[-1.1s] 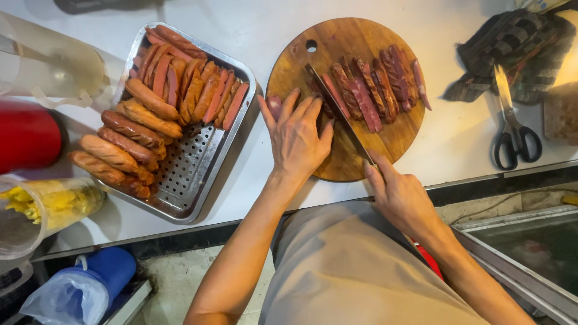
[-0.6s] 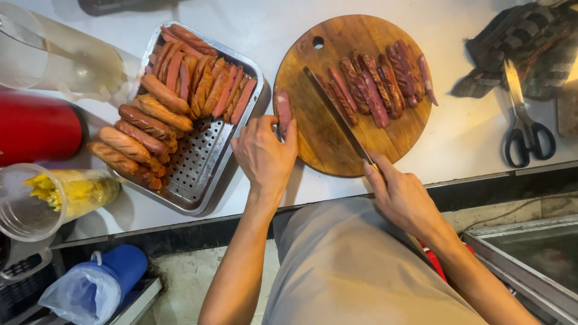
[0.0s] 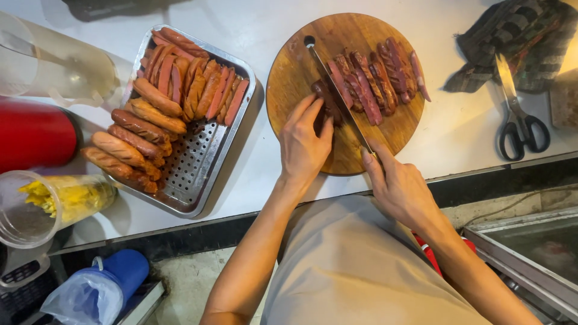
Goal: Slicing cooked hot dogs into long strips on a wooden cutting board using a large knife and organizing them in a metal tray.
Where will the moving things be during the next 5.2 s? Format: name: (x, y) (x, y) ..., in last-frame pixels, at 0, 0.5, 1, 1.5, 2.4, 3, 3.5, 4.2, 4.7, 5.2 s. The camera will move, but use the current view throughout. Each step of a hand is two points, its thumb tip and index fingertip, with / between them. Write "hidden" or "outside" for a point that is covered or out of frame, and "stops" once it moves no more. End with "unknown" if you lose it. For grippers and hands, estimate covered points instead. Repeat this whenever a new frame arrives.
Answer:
large knife with wooden handle: (352, 119) (347, 123) (348, 125) (345, 119) (345, 126) (344, 120) (371, 119) (434, 104) (420, 108) (419, 120)
dark red hot dog piece: (326, 100) (325, 102) (324, 101) (326, 102) (324, 99) (325, 100) (333, 84) hidden hidden hidden
bunch of dark red hot dog strips: (377, 81) (377, 81) (377, 81) (377, 81) (377, 81) (377, 81) (377, 81) (372, 78) (366, 77) (353, 80)
left hand: (332, 121)/(323, 98) (330, 121)/(325, 96) (330, 118)/(324, 95) (330, 120)/(323, 99) (328, 119)/(323, 99) (329, 121)/(323, 101) (345, 112)/(339, 91) (352, 77)/(326, 48) (372, 83)/(325, 57) (370, 85)/(318, 57)
right hand: (368, 157)/(365, 144) (362, 162)/(358, 147) (363, 162)/(359, 147) (358, 155)/(355, 142) (360, 164)/(359, 148) (358, 155)/(355, 142) (384, 159)/(386, 136) (430, 149)/(438, 127) (422, 151)/(423, 131) (450, 142)/(426, 140)

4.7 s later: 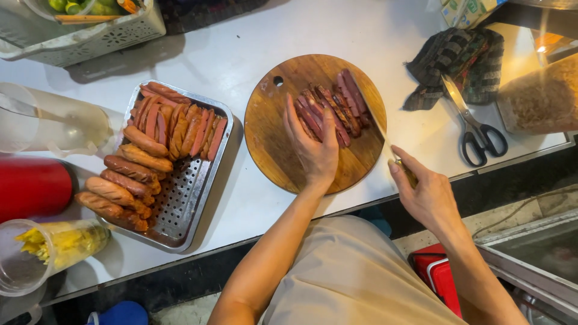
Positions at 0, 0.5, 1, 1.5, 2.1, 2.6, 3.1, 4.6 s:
large knife with wooden handle: (380, 130) (385, 141) (382, 144) (320, 144) (214, 202) (205, 209) (200, 214) (297, 91)
bunch of dark red hot dog strips: (331, 108) (322, 113) (302, 115) (268, 127) (181, 179) (168, 185) (165, 191) (157, 185)
left hand: (333, 113)/(291, 96) (333, 115)/(286, 96) (330, 121)/(288, 94) (290, 139)/(256, 114) (196, 192)/(168, 174) (177, 215)/(176, 215) (159, 206)/(155, 202) (178, 203)/(175, 199)
right hand: (388, 167)/(388, 150) (415, 157)/(396, 158) (420, 143)/(418, 158) (346, 138)/(345, 155) (237, 201)/(235, 205) (226, 204)/(231, 218) (223, 207)/(231, 223) (324, 129)/(316, 107)

